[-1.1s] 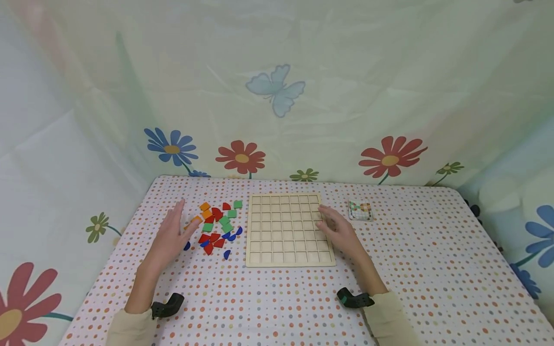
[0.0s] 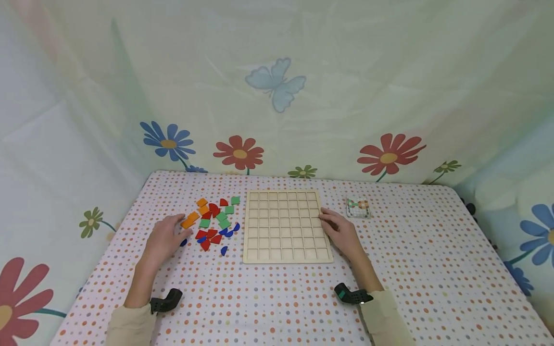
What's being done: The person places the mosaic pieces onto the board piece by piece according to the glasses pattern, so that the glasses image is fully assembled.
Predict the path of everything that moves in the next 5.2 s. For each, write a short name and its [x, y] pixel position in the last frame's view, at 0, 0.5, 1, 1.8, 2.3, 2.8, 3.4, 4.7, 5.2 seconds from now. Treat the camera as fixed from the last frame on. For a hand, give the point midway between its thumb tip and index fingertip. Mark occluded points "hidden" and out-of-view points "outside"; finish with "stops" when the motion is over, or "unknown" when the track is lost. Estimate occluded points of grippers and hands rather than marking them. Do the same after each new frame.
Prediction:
blue semicircle tile: [183, 243] [183, 243] [185, 240] [185, 240] [187, 241] [189, 240] [243, 232] [256, 232] [256, 233]
left hand: [199, 223] [200, 226] [197, 241] [197, 244] [202, 245] [204, 243] [259, 237] [268, 238] [269, 240]

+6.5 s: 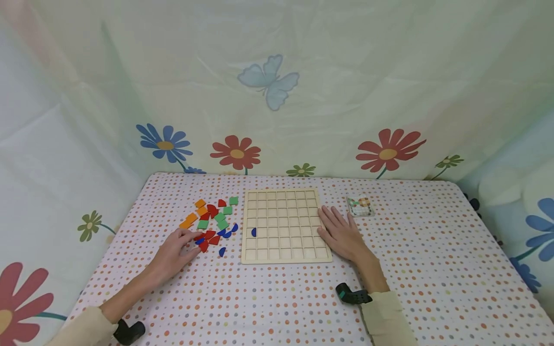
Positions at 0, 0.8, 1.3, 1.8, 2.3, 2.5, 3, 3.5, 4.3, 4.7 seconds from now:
blue semicircle tile: [200, 241] [200, 242] [201, 242] [203, 241] [202, 245] [201, 246] [199, 243] [241, 242] [254, 243] [254, 243]
left hand: [213, 243] [213, 246] [213, 246] [214, 246] [214, 248] [215, 249] [217, 249] [254, 251] [268, 248] [268, 248]

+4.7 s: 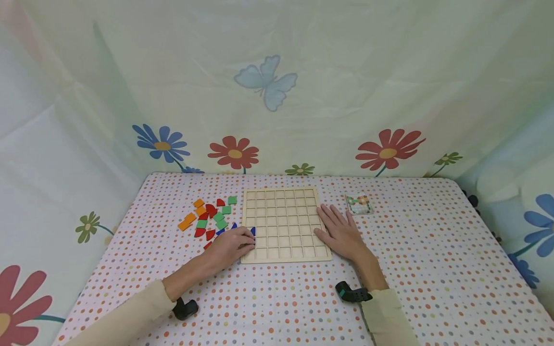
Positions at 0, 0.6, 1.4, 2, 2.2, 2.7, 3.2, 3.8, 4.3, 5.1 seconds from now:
blue semicircle tile: [221, 251] [221, 251] [221, 251] [221, 254] [221, 253] [223, 256] [224, 255] [260, 256] [263, 257] hidden
left hand: [267, 247] [266, 247] [241, 254] [236, 256] [234, 257] [236, 259] [238, 258] [272, 259] stops

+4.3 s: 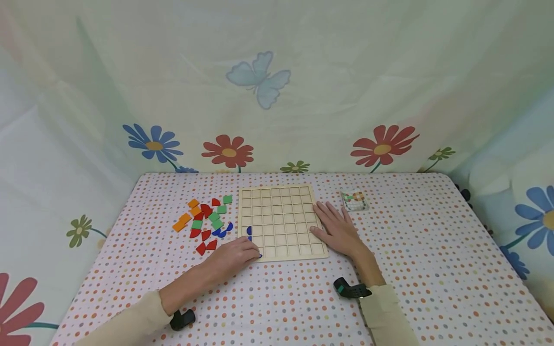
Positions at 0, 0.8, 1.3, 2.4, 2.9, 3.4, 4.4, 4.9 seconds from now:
left hand: [271, 259] [272, 259] [271, 260] [236, 262] [192, 232] [194, 227] [209, 234] [208, 239]

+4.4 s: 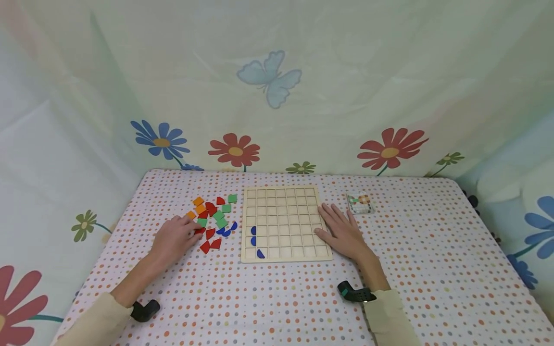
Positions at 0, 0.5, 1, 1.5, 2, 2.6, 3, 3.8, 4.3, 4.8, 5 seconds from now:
red quarter-circle tile: [200, 231] [202, 231] [201, 234] [198, 234] [198, 235] [237, 221] [250, 218] stops
left hand: [214, 233] [213, 237] [215, 238] [215, 237] [213, 239] [251, 227] [264, 223] [267, 223] [266, 224] [266, 223] [261, 218]

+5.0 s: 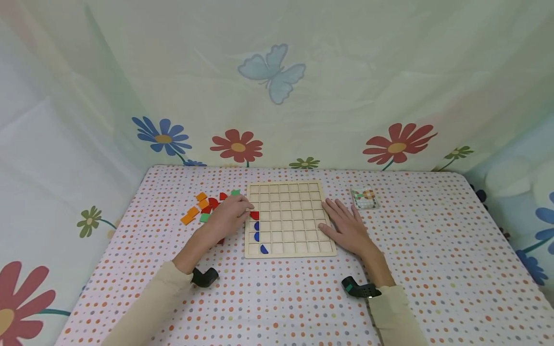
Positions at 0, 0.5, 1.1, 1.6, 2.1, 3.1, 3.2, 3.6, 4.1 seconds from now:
green square tile: [204, 218] [204, 218] [204, 218] [207, 218] [205, 217] [208, 224] [208, 224] [232, 213] [267, 215]
left hand: [264, 213] [220, 218] [217, 222] [217, 225] [217, 225] [219, 230] [219, 230] [247, 218] [280, 220]

